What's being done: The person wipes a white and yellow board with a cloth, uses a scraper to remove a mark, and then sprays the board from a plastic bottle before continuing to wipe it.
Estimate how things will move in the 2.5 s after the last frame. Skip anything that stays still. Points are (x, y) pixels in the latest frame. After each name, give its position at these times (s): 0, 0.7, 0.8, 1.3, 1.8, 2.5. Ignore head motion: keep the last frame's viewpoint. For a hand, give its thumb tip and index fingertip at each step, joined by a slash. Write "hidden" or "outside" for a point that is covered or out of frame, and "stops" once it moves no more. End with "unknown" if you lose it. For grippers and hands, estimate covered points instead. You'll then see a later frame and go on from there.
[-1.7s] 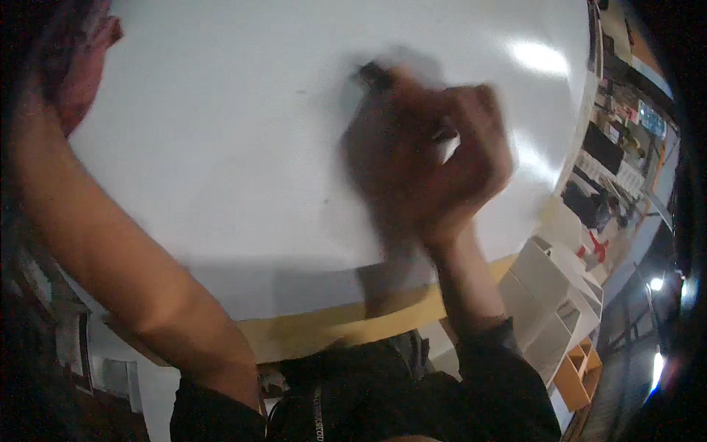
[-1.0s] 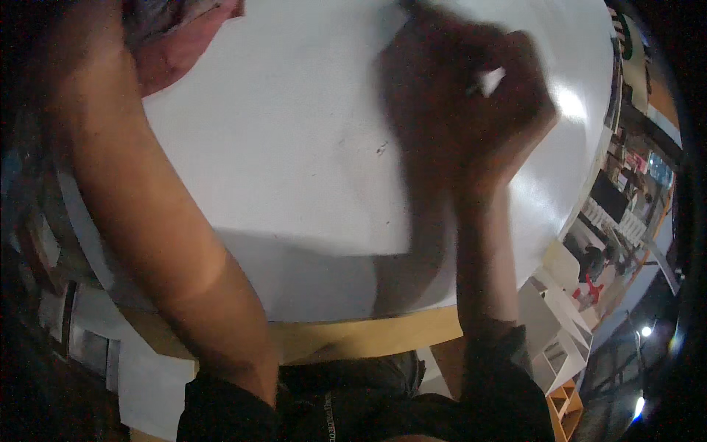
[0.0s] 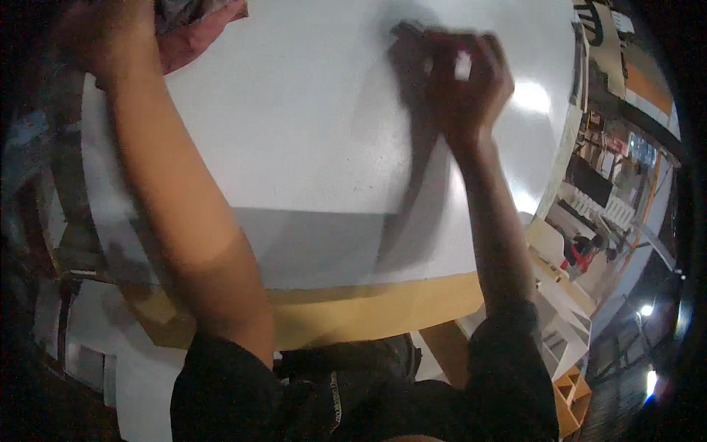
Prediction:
gray and red cloth: hidden outside (215, 4) (237, 17) outside outside
small dark scraper blade: (411, 30) (456, 77) (280, 158) (351, 208) (316, 229) (280, 182)
right hand: (434, 51)/(432, 41) (435, 101)/(435, 94) (297, 191)/(301, 177) (332, 228)/(337, 219) (316, 249)/(323, 235) (293, 209)/(292, 196)

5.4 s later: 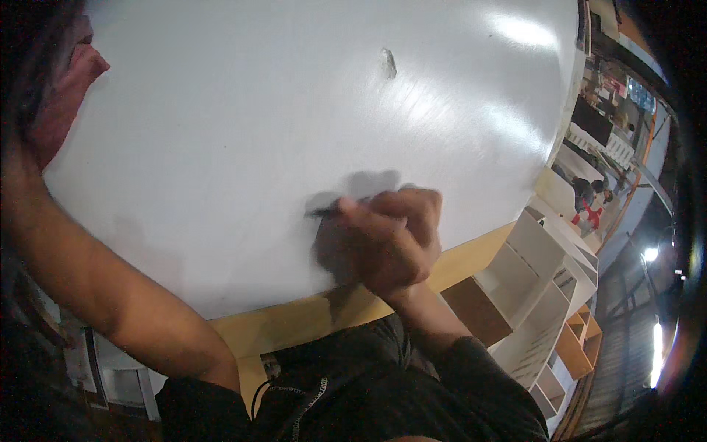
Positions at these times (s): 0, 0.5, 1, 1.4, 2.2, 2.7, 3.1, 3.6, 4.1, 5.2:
small dark scraper blade: (325, 211) (321, 122) (441, 4) outside hidden hidden hidden (196, 88) (377, 223) (464, 293)
right hand: (341, 212)/(345, 201) (365, 115)/(369, 107) (465, 22)/(467, 17) outside outside outside unknown

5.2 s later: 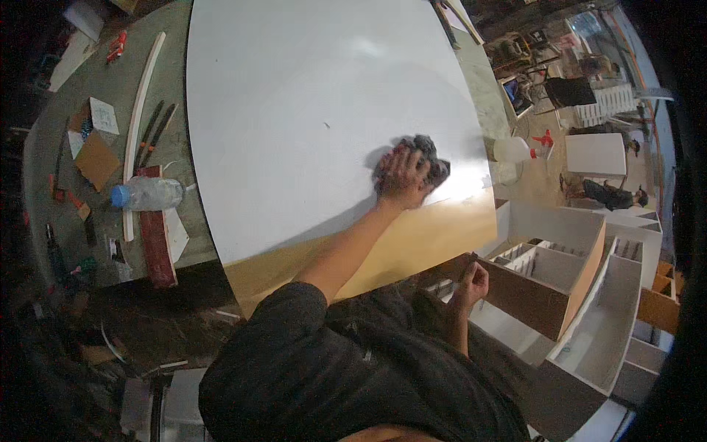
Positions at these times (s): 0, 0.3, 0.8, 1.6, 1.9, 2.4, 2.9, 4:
gray and red cloth: (415, 166) (308, 173) (345, 170) (195, 86) (368, 54) (440, 116) (253, 197) (268, 154)
small dark scraper blade: (474, 259) (452, 255) (461, 256) (487, 275) (490, 291) (480, 279) (410, 184) hidden
left hand: (428, 184)/(424, 161) (319, 194)/(302, 174) (369, 204)/(352, 174) (223, 84)/(196, 85) (386, 77)/(372, 61) (438, 136)/(440, 115) (275, 216)/(249, 205) (287, 172)/(257, 153)
right hand: (473, 265)/(471, 266) (454, 258)/(453, 259) (462, 261)/(460, 263) (490, 273)/(488, 276) (492, 290)/(488, 294) (490, 269)/(487, 269) (408, 181)/(414, 194) (420, 231)/(433, 219)

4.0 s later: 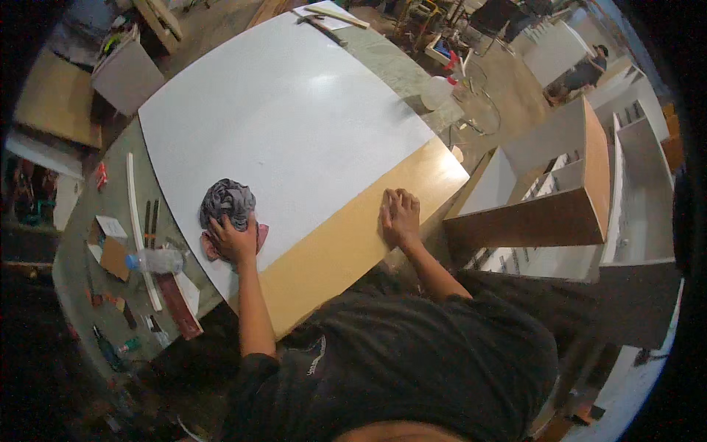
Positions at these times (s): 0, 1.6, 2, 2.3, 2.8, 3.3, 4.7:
gray and red cloth: (229, 210) (249, 272) (245, 257) (244, 256) (240, 247) (218, 152) (163, 166)
clear plastic bottle with blue cap: (158, 261) (166, 223) (200, 187) (249, 141) (335, 104) (421, 134) (368, 73)
left hand: (249, 216)/(221, 213) (268, 264)/(239, 263) (261, 269)/(234, 268) (265, 265)/(239, 263) (261, 256)/(230, 252) (247, 147)/(220, 143) (179, 152)/(164, 165)
right hand: (384, 207)/(388, 190) (156, 242)/(165, 226) (183, 188)/(187, 187) (235, 132)/(237, 134) (324, 111)/(334, 105) (409, 139)/(418, 131) (357, 78)/(376, 67)

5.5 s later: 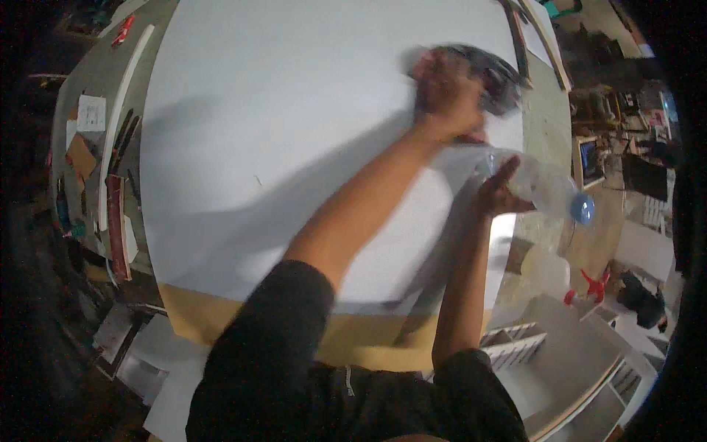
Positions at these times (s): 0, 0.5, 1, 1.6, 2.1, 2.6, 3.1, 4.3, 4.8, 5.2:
gray and red cloth: (470, 83) (232, 91) (477, 136) (157, 124) (308, 235) (258, 241) (203, 243) (151, 188) (437, 226) (478, 133)
clear plastic bottle with blue cap: (536, 185) (525, 158) (536, 311) (471, 341) (458, 367) (369, 360) (308, 351) (408, 378) (445, 406) (455, 410)
left hand: (469, 104)/(464, 78) (249, 119)/(229, 105) (481, 165)/(478, 131) (173, 133)/(154, 130) (312, 270)/(301, 243) (267, 274)/(251, 245) (224, 271)/(204, 252) (173, 196)/(146, 181) (443, 281)/(466, 253) (475, 176)/(484, 132)
right hand: (502, 153)/(546, 187) (495, 140)/(541, 162) (501, 291)/(545, 285) (455, 339)/(474, 324) (441, 366)/(458, 348) (370, 354)/(363, 350) (296, 355)/(313, 337) (380, 369)/(414, 360) (434, 405)/(456, 395) (444, 400)/(466, 397)

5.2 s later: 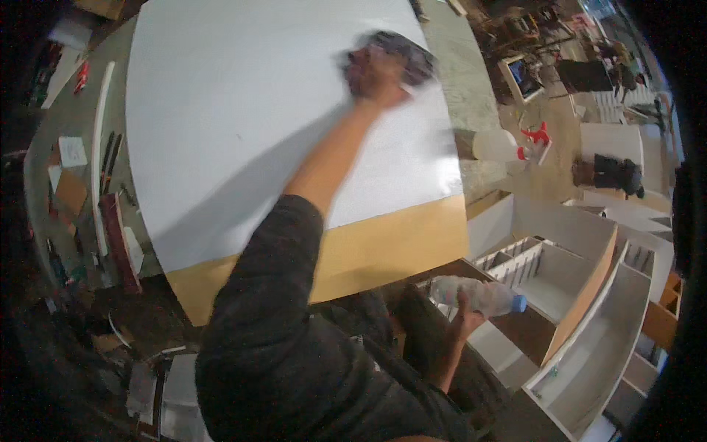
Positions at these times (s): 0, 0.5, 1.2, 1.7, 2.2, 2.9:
gray and red cloth: (390, 62) (142, 114) (310, 170) (369, 110) (345, 109) (336, 119)
clear plastic bottle with blue cap: (476, 296) (464, 285) (446, 308) (464, 297) (540, 239) (559, 164)
left hand: (400, 94)/(394, 60) (162, 116)/(141, 116) (331, 215)/(326, 170) (384, 138)/(381, 103) (362, 122)/(339, 106) (350, 130)/(326, 126)
right hand: (460, 288)/(479, 281) (448, 278)/(468, 271) (427, 300)/(448, 294) (456, 288)/(470, 289) (535, 231)/(541, 233) (554, 153)/(558, 159)

